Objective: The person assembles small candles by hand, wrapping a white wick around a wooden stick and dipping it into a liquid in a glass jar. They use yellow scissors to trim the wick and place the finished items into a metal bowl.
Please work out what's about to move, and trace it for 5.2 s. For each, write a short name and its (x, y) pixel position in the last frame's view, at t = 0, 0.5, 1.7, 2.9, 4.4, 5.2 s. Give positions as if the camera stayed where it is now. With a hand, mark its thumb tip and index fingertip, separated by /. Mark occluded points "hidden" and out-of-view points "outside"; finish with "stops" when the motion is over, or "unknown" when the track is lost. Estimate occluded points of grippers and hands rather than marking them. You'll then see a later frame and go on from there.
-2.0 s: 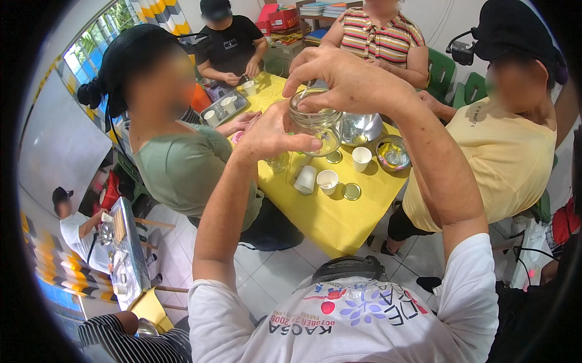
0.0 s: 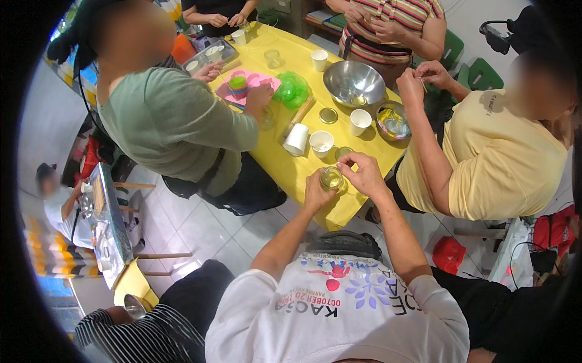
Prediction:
white wick on a wooden stick: (335, 172) (333, 153) (331, 161) (331, 173) stops
left hand: (337, 191)/(325, 168) (328, 188)/(318, 171) (330, 172)/(329, 165) (296, 184)/(293, 182) (301, 178)/(301, 174) (298, 183)/(297, 181)
right hand: (342, 166)/(343, 162) (346, 150)/(347, 147) (341, 159)/(340, 159) (334, 156)/(334, 152) (276, 57)/(282, 55) (290, 51)/(297, 53)

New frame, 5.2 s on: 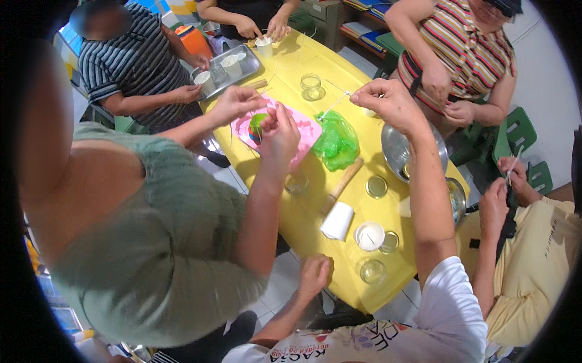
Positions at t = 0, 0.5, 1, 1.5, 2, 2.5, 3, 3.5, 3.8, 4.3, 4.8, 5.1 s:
white wick knotted on a wooden stick: (337, 98) (375, 231) (340, 285) outside outside (368, 282) (363, 256) (364, 242) (371, 238) (380, 250) (378, 285) (363, 273)
left hand: (327, 262)/(327, 259) (283, 243)/(324, 219) (253, 264)/(331, 242) (243, 274)/(330, 276) (256, 272)/(357, 273) (268, 277)/(357, 246) (265, 278)/(354, 234) unknown
right hand: (353, 98)/(358, 100) (398, 199)/(391, 196) (376, 239)/(368, 231) (365, 335)/(359, 325) (389, 328)/(386, 317) (402, 232)/(389, 228) (400, 214)/(385, 218) (394, 209)/(382, 212) (400, 204)/(391, 209) (408, 214)/(393, 217) (400, 248)/(391, 242) (384, 253)/(383, 241)

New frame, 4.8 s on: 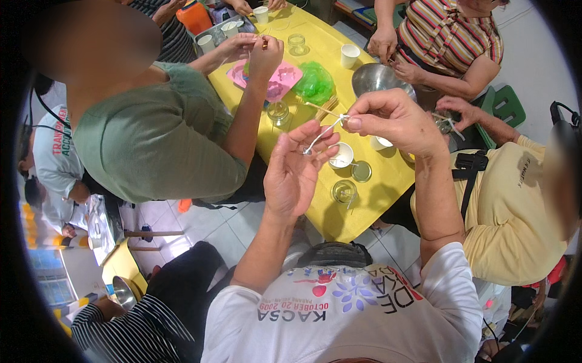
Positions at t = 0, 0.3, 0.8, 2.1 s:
white wick knotted on a wooden stick: (329, 124) (321, 127) (318, 127) (346, 90)
left hand: (280, 135)/(316, 123) (320, 142)/(320, 130) (323, 139)/(322, 129) (314, 154)/(310, 144)
right hand: (351, 123)/(347, 124) (341, 131)/(342, 129) (339, 137)/(338, 127) (356, 78)/(357, 79)

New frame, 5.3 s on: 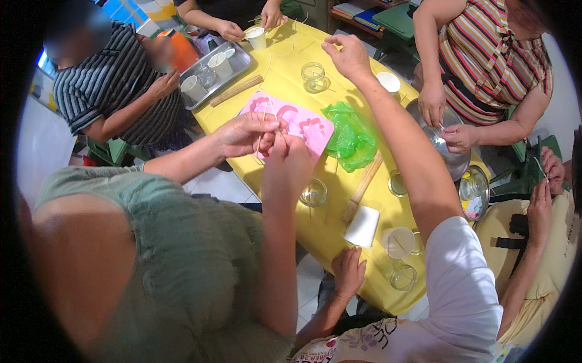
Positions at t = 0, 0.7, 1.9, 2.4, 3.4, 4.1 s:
white wick on a wooden stick: (405, 279) (405, 279) (407, 279) (429, 286) (471, 299) (475, 295)
right hand: (322, 47)/(326, 44) (439, 242)/(437, 235) (413, 277)/(411, 270) (438, 278)/(435, 270) (477, 286)/(477, 276) (481, 281)/(480, 271)

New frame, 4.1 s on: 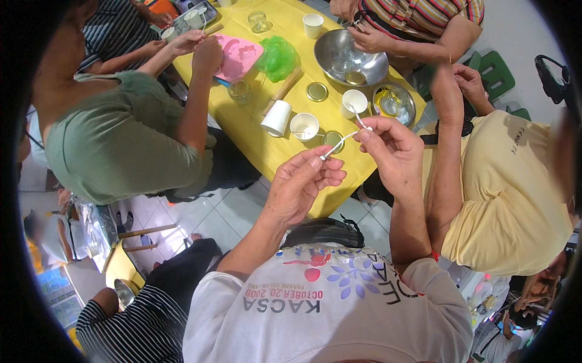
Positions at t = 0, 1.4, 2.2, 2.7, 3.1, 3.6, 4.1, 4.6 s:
white wick on a wooden stick: (346, 137) (318, 165) (308, 167) (280, 154) (283, 156) (281, 161) (277, 163) (277, 169)
left hand: (316, 161)/(330, 148) (309, 177)/(307, 170) (309, 172)/(308, 165) (276, 154)/(279, 149) (281, 157)/(284, 151) (286, 163)/(288, 157) (281, 163)/(283, 159) (285, 170)/(285, 165)
right hand: (362, 134)/(359, 125) (321, 169)/(316, 169) (316, 166)/(308, 165) (312, 157)/(299, 157) (306, 158)/(297, 159) (303, 160)/(295, 162) (300, 165)/(292, 165) (297, 166)/(291, 167)

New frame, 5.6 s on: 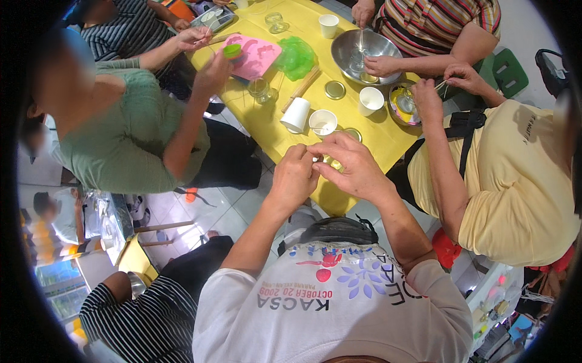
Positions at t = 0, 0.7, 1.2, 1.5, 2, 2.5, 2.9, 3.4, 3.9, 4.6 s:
white wick on a wooden stick: (316, 159) (328, 151) (336, 152) (335, 161) (333, 172) (315, 160) (304, 140) (291, 155) (292, 181) (284, 179)
left hand: (315, 167)/(316, 156) (317, 161)/(313, 147) (299, 193)/(295, 186) (302, 197)/(299, 190) (331, 182)/(325, 171) (310, 159)/(313, 155) (300, 141)/(301, 134) (306, 162)/(304, 149) (298, 180)/(299, 171) (287, 177)/(286, 177)
right hand: (321, 165)/(315, 150) (339, 150)/(337, 143) (350, 158)/(349, 150) (348, 168)/(347, 159) (344, 176)/(341, 166) (341, 159)/(335, 141) (328, 150)/(324, 141) (322, 170)/(324, 163) (320, 187)/(319, 180) (314, 187)/(312, 180)

